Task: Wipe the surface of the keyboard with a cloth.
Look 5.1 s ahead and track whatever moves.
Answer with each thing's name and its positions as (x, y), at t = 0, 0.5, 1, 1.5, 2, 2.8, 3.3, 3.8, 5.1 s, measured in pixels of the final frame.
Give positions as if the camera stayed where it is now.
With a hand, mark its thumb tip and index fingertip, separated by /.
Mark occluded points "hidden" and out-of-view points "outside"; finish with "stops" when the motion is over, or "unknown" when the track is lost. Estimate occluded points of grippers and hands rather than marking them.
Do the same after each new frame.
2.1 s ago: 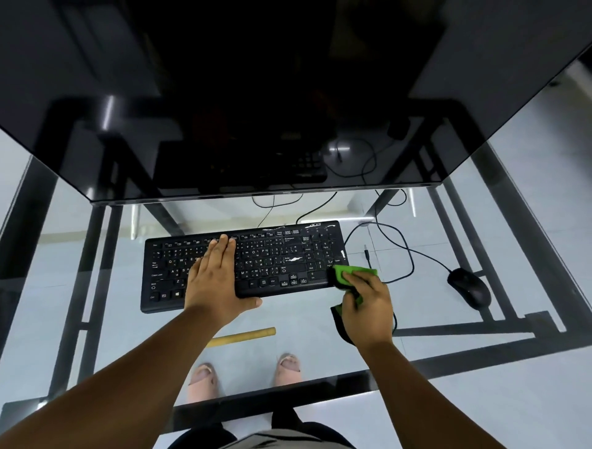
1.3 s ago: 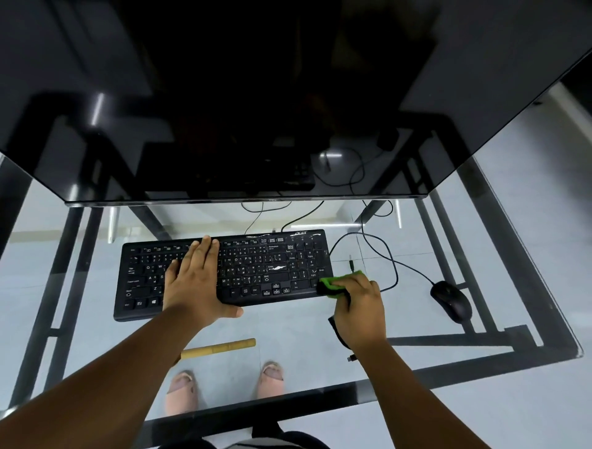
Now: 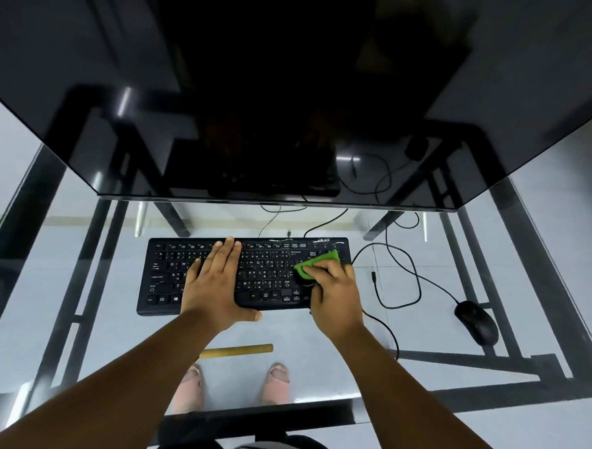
green cleaning cloth: (317, 266) (303, 266) (306, 264) (308, 262) (316, 247) (298, 235) (287, 234) (249, 234) (222, 228)
left hand: (266, 310)/(234, 236) (265, 309)/(234, 236) (263, 307)/(234, 238) (263, 307)/(234, 238) (248, 311)/(223, 235) (224, 311)/(199, 234) (194, 311)/(155, 236) (168, 319)/(152, 235) (166, 316)/(142, 235)
right hand: (323, 287)/(305, 268) (312, 290)/(291, 270) (313, 288)/(290, 268) (320, 284)/(292, 271) (324, 258)/(317, 236) (304, 251)/(291, 229) (288, 251)/(281, 230) (247, 253)/(238, 228) (228, 252)/(215, 237)

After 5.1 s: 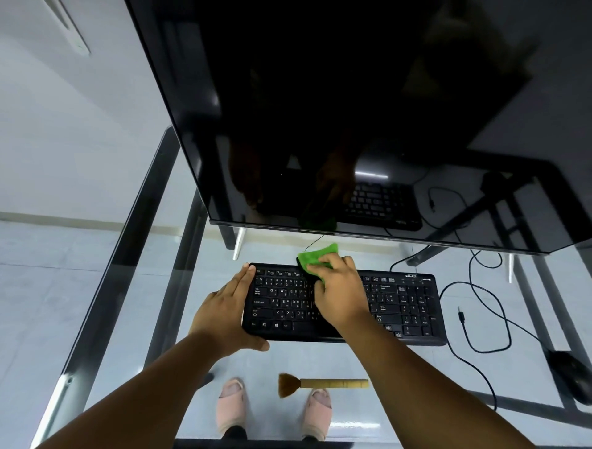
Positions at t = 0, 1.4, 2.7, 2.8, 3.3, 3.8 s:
green cleaning cloth: (317, 258) (432, 275) (406, 278) (424, 279) (427, 279) (402, 276)
left hand: (270, 342)/(249, 261) (343, 329)/(318, 259) (354, 337)/(337, 259) (355, 337)/(338, 260) (353, 338)/(337, 260) (329, 335)/(299, 267)
right hand: (323, 282)/(310, 266) (432, 300)/(427, 277) (415, 304)/(401, 279) (432, 305)/(420, 281) (434, 308)/(421, 278) (406, 303)/(399, 273)

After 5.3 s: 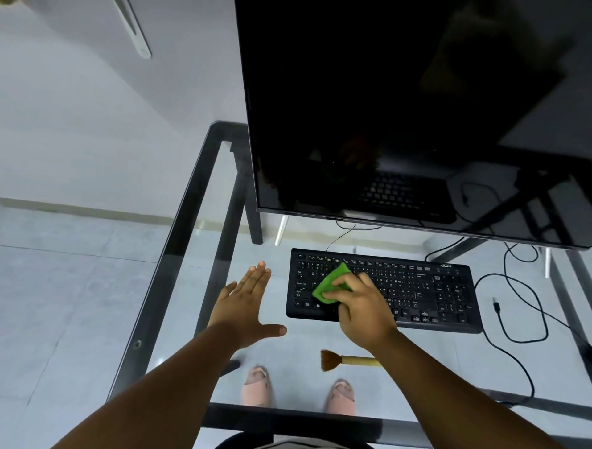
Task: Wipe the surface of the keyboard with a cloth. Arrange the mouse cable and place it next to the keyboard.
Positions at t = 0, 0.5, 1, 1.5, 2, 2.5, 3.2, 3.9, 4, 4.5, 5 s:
green cleaning cloth: (332, 282) (312, 276) (321, 283) (350, 299) (364, 299) (382, 298) (367, 319) (333, 367) (334, 370) (330, 372) (333, 352)
small wooden brush: (358, 361) (358, 361) (358, 361) (358, 361) (358, 361) (358, 361) (358, 361) (376, 366) (374, 374) (362, 369) (362, 371)
left hand: (285, 324)/(267, 263) (286, 324)/(264, 265) (287, 323)/(265, 265) (288, 322)/(266, 268) (280, 296)/(271, 273) (362, 289)/(357, 285) (354, 306)/(354, 294) (322, 362)/(320, 334) (323, 365)/(322, 339) (321, 367)/(301, 346) (336, 327)/(300, 285)
right hand: (347, 301)/(325, 294) (333, 294)/(301, 283) (331, 305)/(310, 287) (345, 292)/(364, 270) (363, 293)/(363, 280) (383, 302)/(383, 277) (404, 315)/(405, 307) (379, 373)/(388, 368) (373, 377)/(385, 374) (354, 369)/(371, 365) (420, 324)/(438, 301)

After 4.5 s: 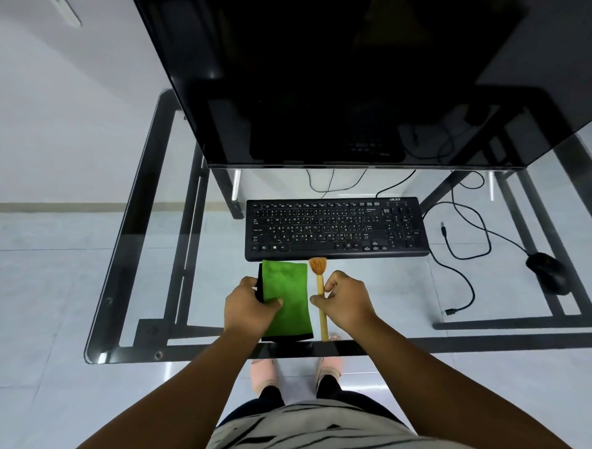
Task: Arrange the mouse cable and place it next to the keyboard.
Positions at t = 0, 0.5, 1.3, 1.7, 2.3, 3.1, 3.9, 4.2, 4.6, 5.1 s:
green cleaning cloth: (285, 300) (285, 276) stops
black keyboard: (336, 229) (333, 228) (336, 222) (330, 197) (327, 191) stops
black wired mouse: (549, 273) (549, 273) (549, 273) (549, 273) (549, 273) (549, 273) (515, 234) (483, 201) (474, 194) (473, 195)
left hand: (279, 298)/(261, 284) (288, 261)/(253, 229) (301, 245)/(273, 213) (295, 219)/(271, 191) (291, 209)/(270, 183) (393, 213)/(371, 185) (415, 212)/(391, 186) (390, 203)/(365, 179) (380, 203)/(357, 178) (378, 205)/(356, 181)
right hand: (311, 298)/(327, 293) (368, 250)/(384, 228) (386, 251)/(397, 216) (377, 224)/(387, 192) (371, 215)/(383, 184) (483, 228)/(495, 204) (511, 231)/(527, 215) (477, 198)/(496, 190) (463, 191)/(484, 185) (468, 202)/(484, 193)

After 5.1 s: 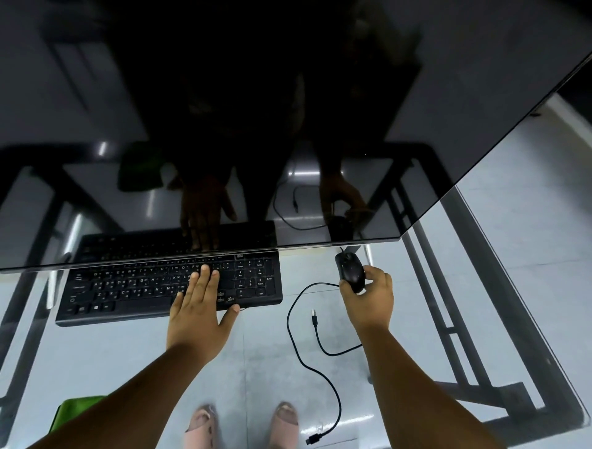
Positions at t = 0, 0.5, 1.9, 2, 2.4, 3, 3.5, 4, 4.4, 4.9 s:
black wired mouse: (351, 271) (348, 265) (340, 318) stops
loose black USB cable: (314, 352) (314, 352) (276, 317) (268, 314) (245, 296) (194, 288) (179, 339) (192, 306) (143, 320) (174, 355)
left hand: (234, 300)/(211, 269) (234, 302)/(211, 269) (235, 362)/(226, 332) (235, 353)/(222, 319) (221, 311)/(217, 331) (116, 267)/(132, 259) (112, 283)/(127, 275) (170, 292)/(191, 337) (62, 280)/(76, 262) (155, 295)/(163, 294)
right hand: (342, 283)/(359, 271) (337, 274)/(357, 263) (279, 301)/(284, 306) (273, 298)/(277, 303) (273, 281)/(279, 285) (262, 295)/(264, 305) (233, 332)/(232, 334) (252, 250)/(263, 254) (260, 327)/(262, 346) (221, 325)/(216, 344)

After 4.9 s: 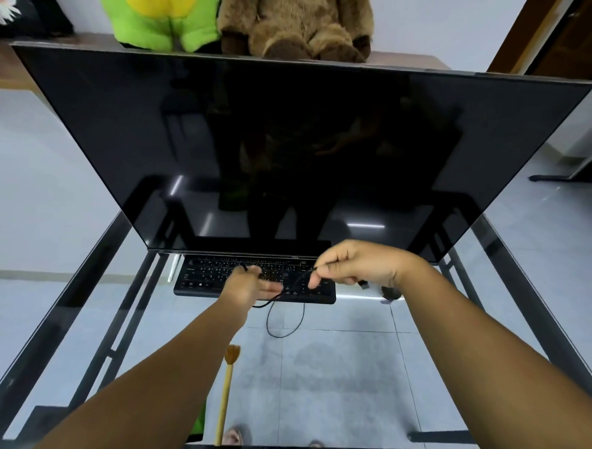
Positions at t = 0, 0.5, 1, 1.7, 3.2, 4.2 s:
loose black USB cable: (279, 292) (292, 284) (277, 285) (295, 279) (306, 285) (306, 277)
left hand: (254, 269)/(255, 274) (291, 280)/(315, 311) (264, 260)/(265, 281) (287, 255)/(288, 278) (293, 264)/(301, 283) (290, 259)/(301, 269)
right hand: (315, 270)/(310, 283) (315, 234)/(309, 244) (310, 280)/(311, 283) (321, 259)/(320, 258) (327, 264)/(326, 256) (313, 272)/(322, 270)

